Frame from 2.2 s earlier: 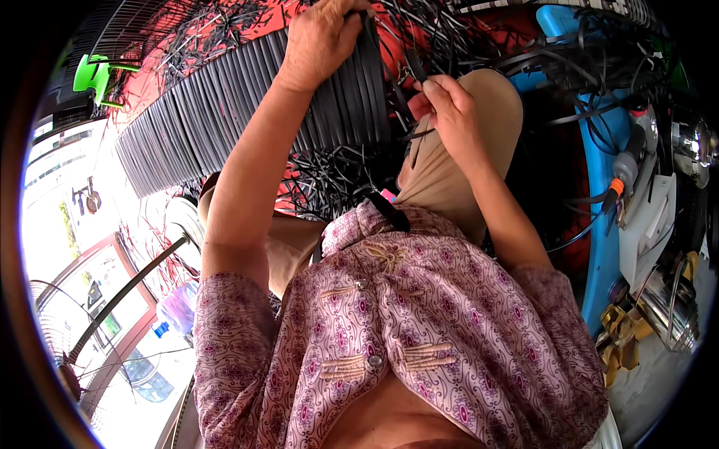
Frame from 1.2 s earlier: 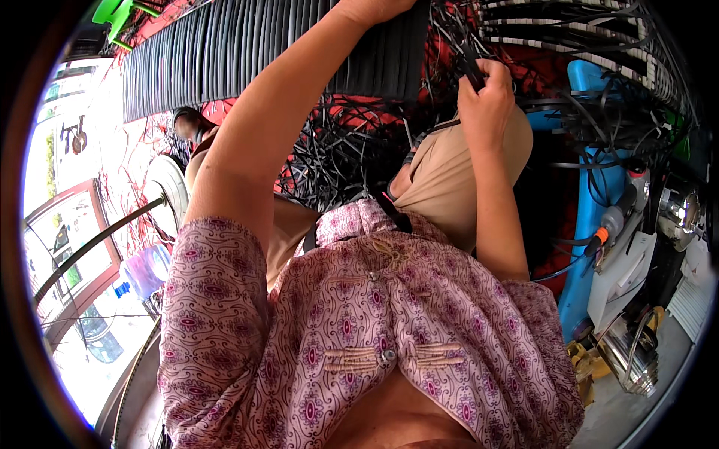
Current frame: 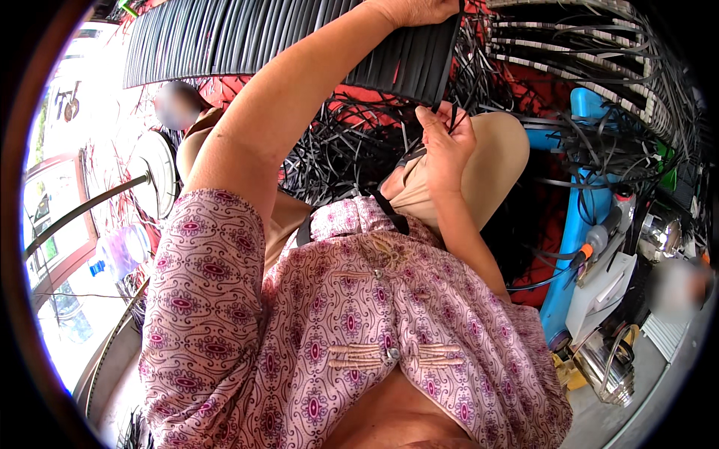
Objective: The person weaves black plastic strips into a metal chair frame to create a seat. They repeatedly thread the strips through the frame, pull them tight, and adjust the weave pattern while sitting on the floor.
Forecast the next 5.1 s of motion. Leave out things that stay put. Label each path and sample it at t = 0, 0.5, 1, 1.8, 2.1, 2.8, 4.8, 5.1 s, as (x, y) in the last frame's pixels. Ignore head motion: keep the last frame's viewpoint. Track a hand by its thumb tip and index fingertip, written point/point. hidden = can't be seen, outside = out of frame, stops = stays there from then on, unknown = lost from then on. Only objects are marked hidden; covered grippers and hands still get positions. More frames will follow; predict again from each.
black metal chair frame wrapped with plastic strips: (292, 31) (291, 29) (305, 55) (272, 40) (269, 45) (203, 86) (186, 130) (191, 136)
long black plastic weaving strip: (439, 97) (444, 125) (452, 117) (406, 125) (346, 142) (373, 124) (370, 132) (370, 145)
left hand: (454, 2)/outside (456, 2)/outside (469, 5)/outside (432, 10)/outside outside unknown
right hand: (422, 109)/(435, 108) (417, 109)/(433, 109) (422, 106)/(427, 105) (375, 123)/(390, 131) (329, 136)/(327, 128) (379, 107)/(373, 112) (378, 109)/(372, 115) (375, 113)/(372, 117)

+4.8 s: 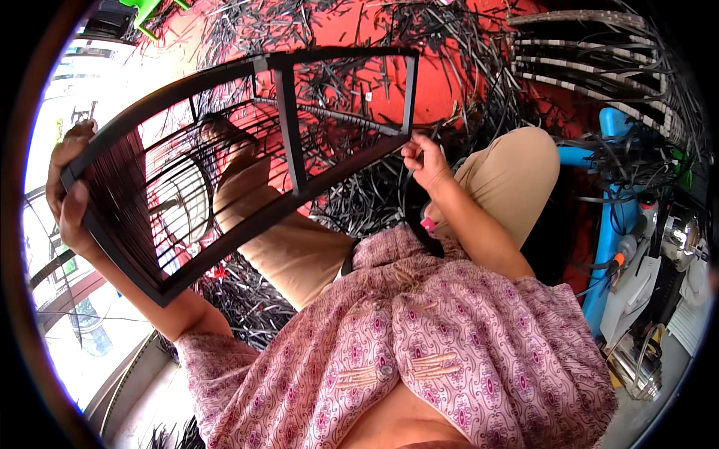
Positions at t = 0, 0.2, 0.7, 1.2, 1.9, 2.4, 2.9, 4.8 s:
black metal chair frame wrapped with plastic strips: (225, 157) (231, 163) (248, 173) (254, 154) (316, 113) (326, 124) stops
long black plastic weaving strip: (410, 157) (411, 170) (436, 135) (431, 121) (661, 216) (665, 266) (549, 231) (484, 206)
left hand: (77, 194)/(81, 139) (90, 214)/(90, 162) (141, 256)/(130, 207) (164, 256)/(151, 206) (491, 118)/(486, 102) (515, 148)/(514, 123) (554, 247)/(553, 234) (476, 199)/(477, 193)
right hand: (416, 133)/(411, 140) (414, 138)/(412, 142) (438, 86)/(428, 90) (427, 78)/(426, 92) (682, 235)/(675, 207) (668, 276)/(668, 265) (530, 223)/(532, 217) (491, 212)/(489, 210)

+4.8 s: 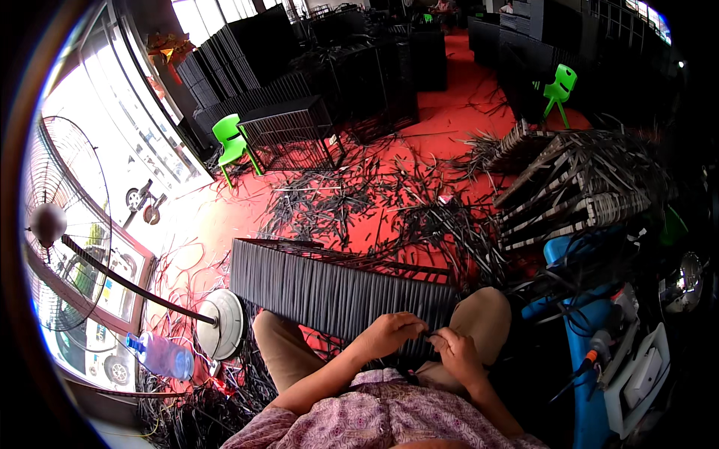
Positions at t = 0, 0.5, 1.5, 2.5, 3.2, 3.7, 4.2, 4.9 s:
long black plastic weaving strip: (429, 335) (432, 333) (427, 338) (415, 343) (454, 357) (464, 356) stops
left hand: (419, 328)/(425, 327) (423, 327)/(421, 327) (421, 329)/(415, 329) (410, 334)/(401, 335) (453, 347)/(446, 347) (462, 349)/(460, 346) stops
right hand: (434, 338)/(436, 339) (437, 337)/(437, 336) (431, 345)/(431, 349) (422, 349)/(421, 351) (456, 364)/(453, 365) (467, 359)/(459, 363) stops

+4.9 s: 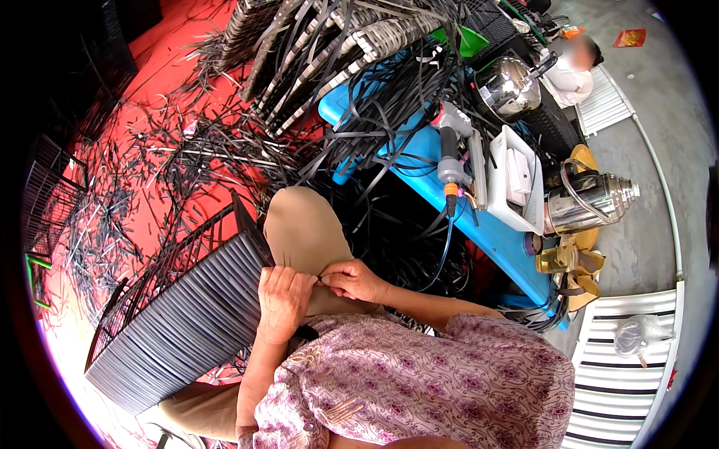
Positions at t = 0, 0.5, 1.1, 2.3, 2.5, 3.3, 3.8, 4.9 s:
black metal chair frame wrapped with plastic strips: (182, 317) (182, 317) (182, 317) (182, 317) (182, 317) (182, 317) (182, 317) (192, 333)
long black plastic weaving strip: (319, 278) (318, 278) (317, 279) (317, 278) (317, 279) (318, 280) (319, 303) (302, 316)
left hand: (311, 281)/(308, 281) (311, 280)/(306, 282) (310, 281)/(307, 282) (312, 283)/(306, 285) (312, 283)/(306, 285) (313, 289)/(310, 287) (310, 316)/(307, 312) (232, 334)/(230, 333)
right hand: (325, 278)/(320, 285) (324, 279)/(319, 281) (322, 278)/(316, 281) (321, 278)/(316, 280) (321, 278)/(316, 280) (322, 278)/(316, 280) (330, 294)/(326, 293) (309, 311)/(309, 309)

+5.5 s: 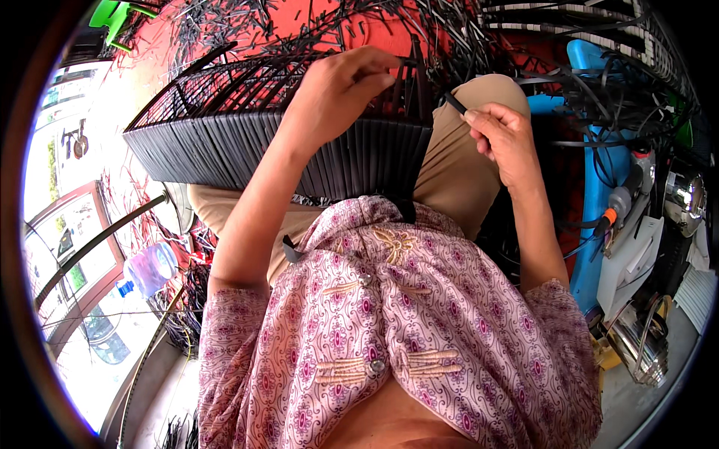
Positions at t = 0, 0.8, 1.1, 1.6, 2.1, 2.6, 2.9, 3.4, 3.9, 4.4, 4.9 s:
long black plastic weaving strip: (454, 103) (449, 94) (445, 92) (443, 100) (440, 99) (434, 101) (431, 98) (445, 107) stops
left hand: (383, 76)/(388, 62) (409, 81)/(412, 71) (432, 102)/(422, 75) (426, 91)/(420, 70) (426, 90)/(422, 74) (427, 88)/(426, 74) (418, 94)/(424, 82) (392, 88)/(400, 82) (380, 83)/(384, 80) (353, 79)/(364, 71) (342, 84)/(346, 81)
right hand: (469, 113)/(467, 120) (464, 104)/(461, 111) (460, 102)/(464, 111) (455, 103)/(459, 113) (450, 101)/(455, 109) (439, 98)/(438, 105) (433, 98)/(435, 107) (468, 110)/(469, 125) (455, 102)/(457, 116) (464, 109)/(469, 122) (457, 105)/(460, 115)

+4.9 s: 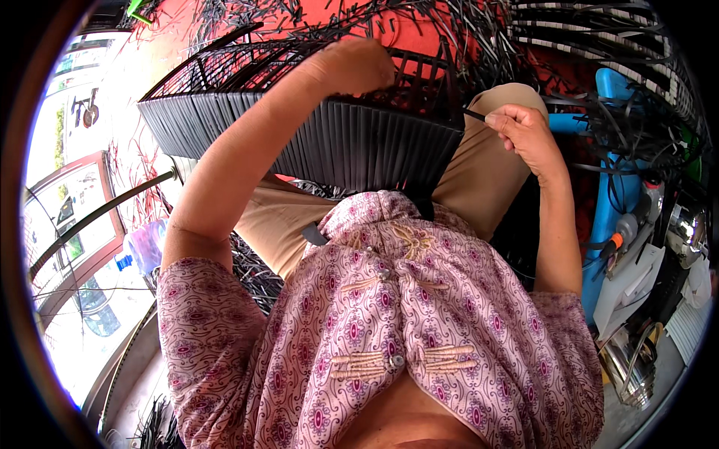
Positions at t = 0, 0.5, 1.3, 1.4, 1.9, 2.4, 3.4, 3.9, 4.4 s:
long black plastic weaving strip: (473, 114) (468, 112) (470, 116) (467, 115) (471, 118) (472, 120) (476, 127) (469, 123) (485, 130)
left hand: (377, 80)/(380, 78) (366, 74)/(380, 66) (342, 73)/(348, 74) (337, 73)/(350, 73) (325, 74)/(339, 65) (314, 71)/(321, 69) (284, 68)/(286, 70) (270, 64)/(281, 59) (263, 69)/(271, 70)
right hand: (489, 117)/(489, 126) (481, 116)/(481, 125) (482, 120)/(482, 128) (479, 118)/(478, 126) (486, 122)/(485, 132) (484, 121)/(482, 129) (491, 134)/(488, 140) (483, 127)/(478, 132) (514, 139)/(511, 146)

